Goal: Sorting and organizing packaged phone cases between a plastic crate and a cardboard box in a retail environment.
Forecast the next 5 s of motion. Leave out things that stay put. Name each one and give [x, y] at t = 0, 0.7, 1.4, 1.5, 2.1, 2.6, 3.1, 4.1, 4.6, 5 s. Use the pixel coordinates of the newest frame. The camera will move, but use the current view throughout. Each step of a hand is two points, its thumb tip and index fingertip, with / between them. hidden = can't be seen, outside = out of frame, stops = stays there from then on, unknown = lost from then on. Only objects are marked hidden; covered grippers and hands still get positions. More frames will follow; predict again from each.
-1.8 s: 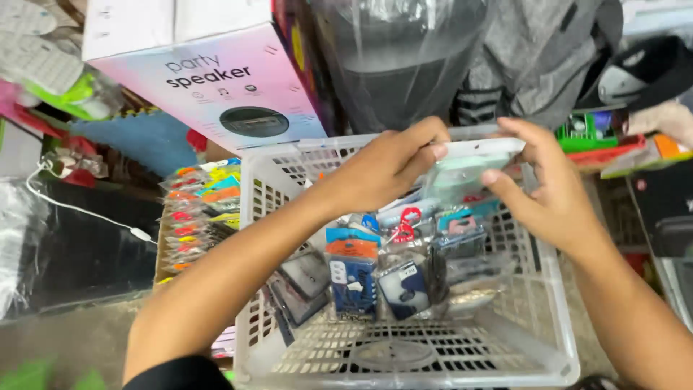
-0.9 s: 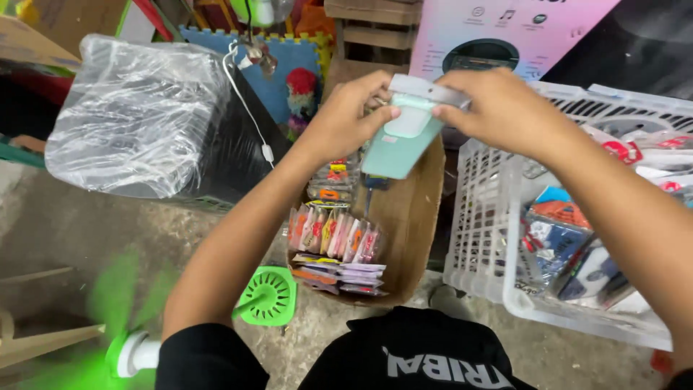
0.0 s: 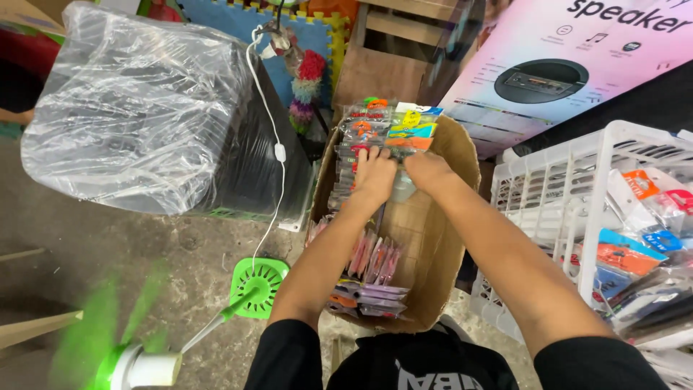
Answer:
left hand: [386, 173]/[391, 168] outside outside outside outside outside outside outside outside outside
right hand: [416, 169]/[414, 168] outside outside outside outside outside outside outside outside outside

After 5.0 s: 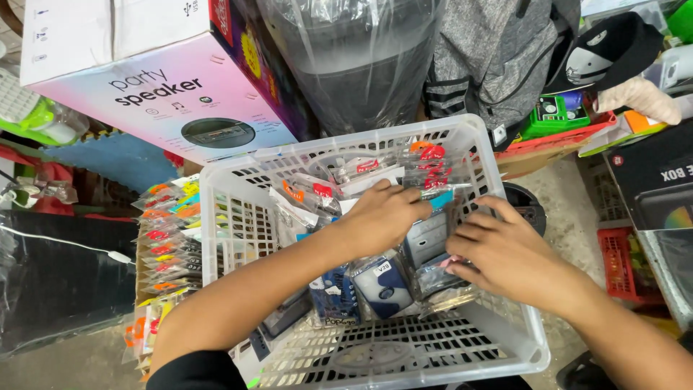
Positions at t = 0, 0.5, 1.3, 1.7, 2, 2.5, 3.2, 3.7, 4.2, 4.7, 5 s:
blue phone case packet with orange label: hidden hidden [436, 285] [436, 282] [437, 284] [446, 277] [436, 244] [419, 253] [429, 221] [427, 231] [431, 217]
dark phone case in clear packet: hidden hidden hidden hidden hidden [449, 297] [449, 297] [449, 297] [449, 297] [453, 293] [448, 270]
left hand: [404, 223]/[423, 214] [406, 222]/[421, 216] [417, 240]/[431, 233] [424, 231]/[440, 227] [422, 218]/[436, 207] [448, 272]/[450, 250] [426, 233]/[429, 215] [415, 232]/[447, 208] [451, 278]/[450, 255] [430, 291]/[436, 280] [429, 276]/[423, 266]
right hand: [449, 271]/[454, 251] [447, 275]/[456, 258] [459, 315]/[467, 302] [461, 323]/[460, 305] [462, 313]/[460, 301] [462, 276]/[458, 262] [464, 240]/[456, 202] [444, 256]/[420, 220] [459, 232]/[453, 220] [461, 241]/[446, 229] [465, 269]/[453, 248]

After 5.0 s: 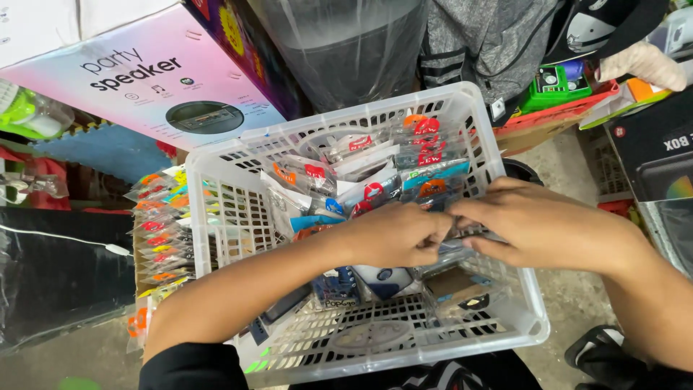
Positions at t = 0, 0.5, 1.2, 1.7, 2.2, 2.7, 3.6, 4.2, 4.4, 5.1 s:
dark phone case in clear packet: [453, 247] [464, 246] [435, 230] [430, 221] hidden hidden hidden hidden hidden hidden
gray phone case in clear packet: hidden hidden [437, 267] [437, 267] [438, 231] [453, 237] [436, 236] [441, 235] [444, 233] hidden
brown phone case with blue decorations: hidden hidden hidden hidden hidden [444, 281] [444, 281] [444, 281] [451, 267] [481, 217]
left hand: [433, 255]/[427, 244] [447, 224]/[448, 217] [424, 237]/[443, 215] [404, 215]/[422, 203] [427, 222]/[427, 210] [452, 209]/[435, 194] [431, 239]/[441, 222] [436, 255]/[444, 220] [449, 230]/[451, 207] [458, 286]/[454, 164]
right hand: [471, 245]/[457, 225] [476, 249]/[460, 213] [463, 223]/[460, 212] [460, 237]/[442, 199] [462, 246]/[444, 203] [477, 227]/[466, 203] [463, 263]/[449, 243] [476, 261]/[465, 253] [475, 261]/[470, 251] [489, 204]/[464, 172]

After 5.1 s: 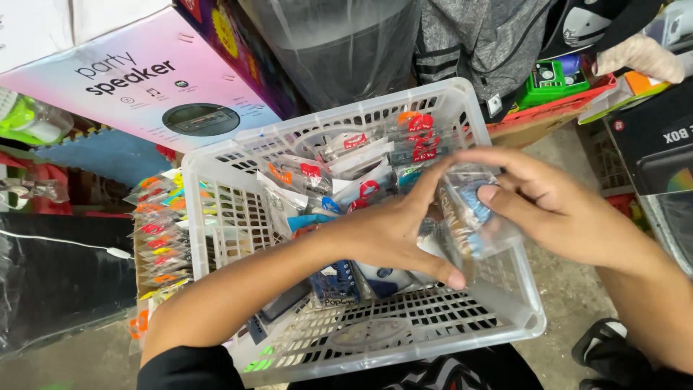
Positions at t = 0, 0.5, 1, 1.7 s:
brown phone case with blue decorations: [474, 213] [453, 253] [439, 257] [439, 265]
left hand: [455, 284]/[450, 163] [432, 240]/[452, 205] [383, 251]/[413, 222] [401, 256]/[406, 253]
right hand: [486, 203]/[461, 171] [472, 221]/[461, 194] [475, 241]/[456, 234] [452, 258]/[431, 221]

